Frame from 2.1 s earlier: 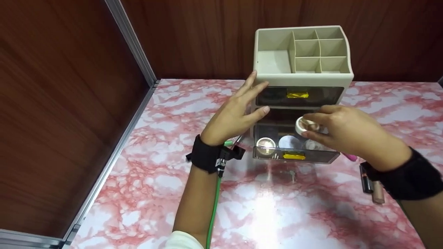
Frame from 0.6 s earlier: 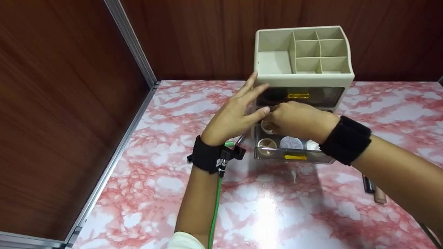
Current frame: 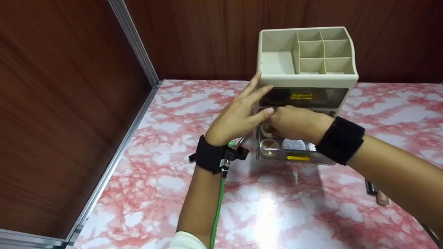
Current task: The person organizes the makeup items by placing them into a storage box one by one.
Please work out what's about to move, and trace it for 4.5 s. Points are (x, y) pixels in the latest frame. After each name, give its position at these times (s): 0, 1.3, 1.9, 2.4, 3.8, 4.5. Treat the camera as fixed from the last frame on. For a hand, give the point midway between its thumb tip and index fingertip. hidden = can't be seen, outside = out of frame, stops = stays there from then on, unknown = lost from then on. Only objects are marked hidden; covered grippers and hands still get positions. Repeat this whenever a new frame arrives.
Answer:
left hand: (276, 96) (275, 97) (276, 97) (275, 99) (263, 153) (260, 154)
right hand: (274, 128) (277, 128) (289, 126) (338, 116) (346, 160) (345, 164)

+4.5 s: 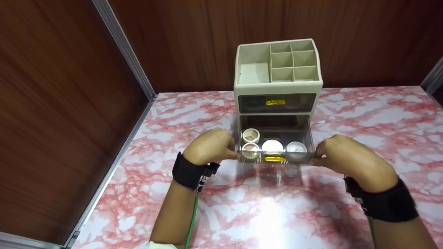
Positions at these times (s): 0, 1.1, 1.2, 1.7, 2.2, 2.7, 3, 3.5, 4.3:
smoky middle drawer with gold handle: (276, 142) (275, 141) (275, 141) (275, 140) (275, 137) (276, 135) (277, 134) (277, 132) (275, 127)
left hand: (239, 156) (241, 157) (241, 157) (240, 154) (241, 151) (240, 148) (239, 145) (242, 141) (242, 130)
right hand: (317, 162) (317, 163) (316, 163) (316, 161) (315, 155) (314, 149) (314, 147) (315, 142) (311, 132)

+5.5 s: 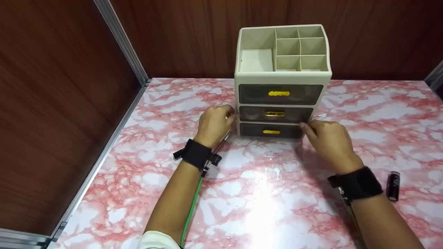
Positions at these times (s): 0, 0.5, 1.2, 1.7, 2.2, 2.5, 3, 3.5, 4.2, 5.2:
smoky bottom drawer with gold handle: (271, 131) (271, 131) (270, 130) (271, 130) (271, 137) (271, 140) (271, 146) (271, 150) stops
left hand: (239, 113) (240, 103) (240, 103) (239, 103) (239, 103) (239, 104) (240, 105) stops
right hand: (309, 128) (284, 131) (280, 132) (279, 132) (278, 142) (279, 148) (278, 158) (279, 163) (279, 168) (345, 110)

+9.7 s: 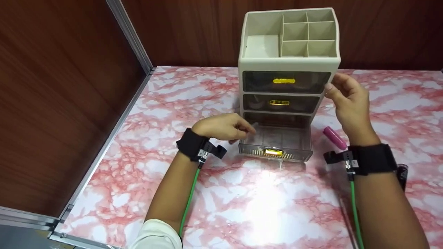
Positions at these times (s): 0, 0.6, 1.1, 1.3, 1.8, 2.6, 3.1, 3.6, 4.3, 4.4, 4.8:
reddish lip gloss with silver cap: (244, 133) (254, 133) (253, 125) (253, 124) hidden hidden (245, 134) stops
left hand: (254, 133) (261, 129) (258, 124) (257, 126) (256, 130) (255, 134) (251, 128) (227, 105) (198, 124) (197, 129) (213, 117)

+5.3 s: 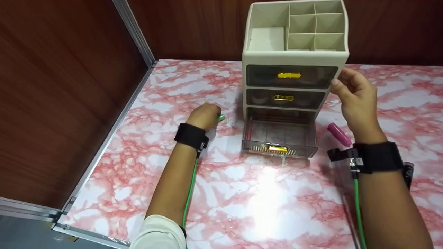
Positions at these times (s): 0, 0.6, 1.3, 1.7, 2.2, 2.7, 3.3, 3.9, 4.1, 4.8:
green lip balm tube: (219, 118) (227, 116) (231, 122) (235, 124) (235, 121) (246, 121) (261, 125) (261, 130) (259, 128) (257, 130)
left hand: (223, 117) (233, 113) (244, 112) (246, 116) (249, 112) (258, 111) (272, 117) (270, 127) (267, 127) (264, 127)

